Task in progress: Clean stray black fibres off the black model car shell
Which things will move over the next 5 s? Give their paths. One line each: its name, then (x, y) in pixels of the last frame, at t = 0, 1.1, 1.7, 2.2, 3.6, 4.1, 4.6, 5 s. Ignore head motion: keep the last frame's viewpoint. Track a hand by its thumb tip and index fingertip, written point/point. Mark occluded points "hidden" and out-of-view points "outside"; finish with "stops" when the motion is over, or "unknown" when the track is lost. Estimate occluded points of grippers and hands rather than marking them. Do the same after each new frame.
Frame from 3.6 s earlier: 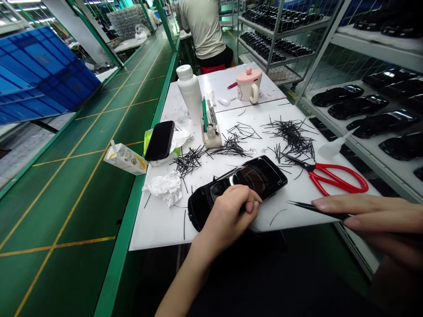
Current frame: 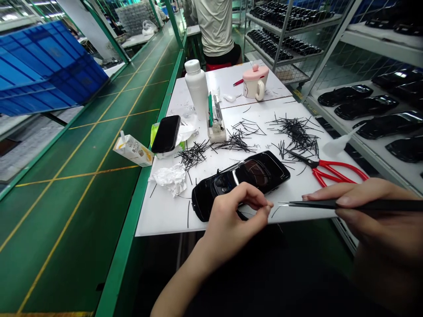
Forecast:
black tweezers: (350, 204) (298, 207) (307, 204) (333, 195) (285, 202) stops
left hand: (270, 209)/(265, 211) (182, 205)/(185, 200) (246, 192)/(260, 193) (257, 194)/(263, 196) (227, 177)/(230, 176) (228, 178)/(232, 177) stops
right hand: (325, 205)/(340, 207) (275, 208)/(269, 203) (283, 209)/(282, 202) (303, 200)/(307, 194) (268, 204)/(266, 204) (265, 204)/(262, 202) stops

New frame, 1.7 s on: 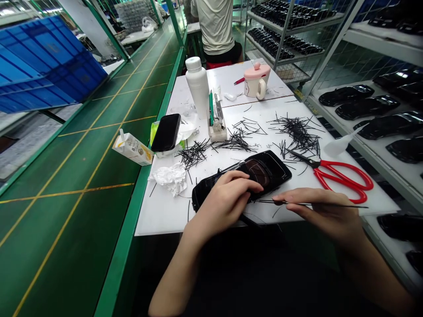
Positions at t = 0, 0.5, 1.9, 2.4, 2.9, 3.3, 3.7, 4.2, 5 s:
black tweezers: (311, 204) (336, 197) (288, 203) (290, 204) (289, 204) (289, 204) (292, 204) (288, 203) (297, 194)
left hand: (248, 192)/(262, 193) (259, 194)/(265, 196) (229, 176)/(231, 175) (230, 178)/(233, 177) (230, 178)/(234, 177) stops
right hand: (285, 209)/(285, 202) (306, 200)/(311, 194) (270, 204)/(268, 204) (267, 204)/(264, 202) (267, 204)/(263, 202) (267, 204)/(262, 200) (269, 202)/(263, 199) (265, 202)/(261, 203) (271, 197)/(267, 198)

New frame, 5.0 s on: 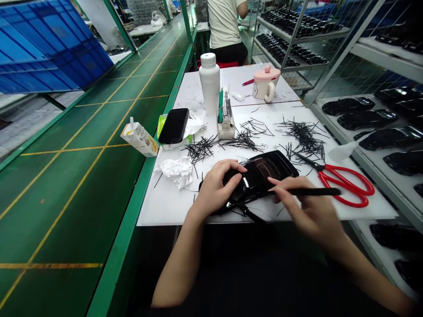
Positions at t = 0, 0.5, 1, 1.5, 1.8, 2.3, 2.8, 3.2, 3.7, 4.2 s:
black tweezers: (304, 192) (312, 159) (300, 180) stops
thin metal pick: hidden hidden hidden (248, 87) (306, 131) (279, 194) (272, 192) (275, 194) (232, 107) hidden
left hand: (240, 175)/(245, 173) (229, 178)/(236, 177) (209, 182)/(214, 178) (208, 182)/(213, 179) (210, 181)/(214, 178) (213, 181)/(216, 179) unknown
right hand: (280, 192)/(276, 192) (304, 164)/(322, 170) (218, 115)/(220, 114) (254, 64)/(263, 81) (326, 112)/(326, 128) (296, 187)/(297, 196) (284, 189)/(284, 195) (293, 191)/(293, 196) (236, 98)/(243, 108) (243, 132)/(237, 128)

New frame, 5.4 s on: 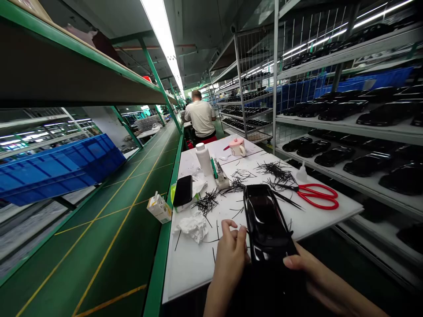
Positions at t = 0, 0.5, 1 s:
black model car shell: (267, 227) (280, 217) (266, 206)
left hand: (243, 224)/(240, 229) (256, 214)/(253, 212) (244, 206)/(242, 207)
right hand: (283, 258)/(265, 237) (297, 253)/(280, 226) (282, 229)/(265, 218)

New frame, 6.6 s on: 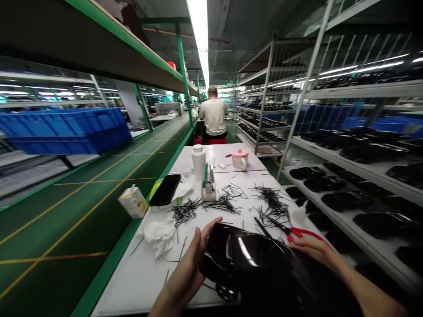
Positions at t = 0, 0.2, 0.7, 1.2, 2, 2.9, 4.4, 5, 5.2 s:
black model car shell: (268, 269) (230, 261) (220, 255) (221, 254) (226, 249) (225, 246) (229, 248) (235, 245) (235, 245)
black tweezers: (264, 229) (264, 229) (264, 229) (264, 229) (264, 229) (281, 240) (244, 252) (265, 248) (274, 250)
left hand: (202, 223)/(222, 218) (191, 238)/(194, 229) (219, 230)/(216, 234) (232, 227)/(217, 228) (217, 200)/(218, 202) (197, 242)/(195, 224) (197, 240)/(199, 230) (201, 262)/(202, 252) (215, 271)/(217, 269)
right hand: outside/(282, 242) (268, 285)/(243, 234) (242, 271)/(232, 237) (256, 280)/(240, 248) (257, 270)/(248, 240) (263, 251)/(263, 247) (232, 262)/(229, 263) (247, 259)/(247, 261) (254, 262)/(254, 263)

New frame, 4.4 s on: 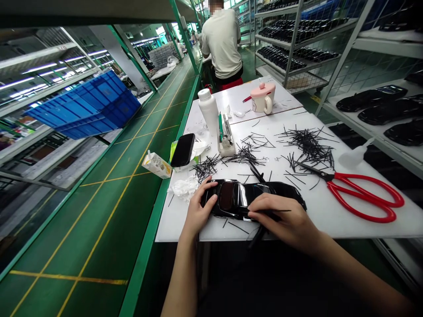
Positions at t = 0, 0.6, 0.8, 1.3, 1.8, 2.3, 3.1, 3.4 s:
black tweezers: (268, 210) (294, 206) (307, 207) (338, 211) (361, 189) (285, 176) stops
left hand: (216, 194)/(217, 185) (222, 212)/(221, 206) (237, 218)/(238, 218) (240, 217)/(242, 230) (244, 219)/(245, 232) (240, 218)/(242, 231) (236, 216)/(239, 229) (235, 218)/(238, 230)
right hand: (253, 215)/(250, 217) (271, 213)/(271, 215) (279, 216)/(280, 218) (304, 221)/(308, 221) (332, 183)/(330, 197) (288, 206)/(281, 181) (281, 171)/(282, 172) (277, 169)/(284, 170)

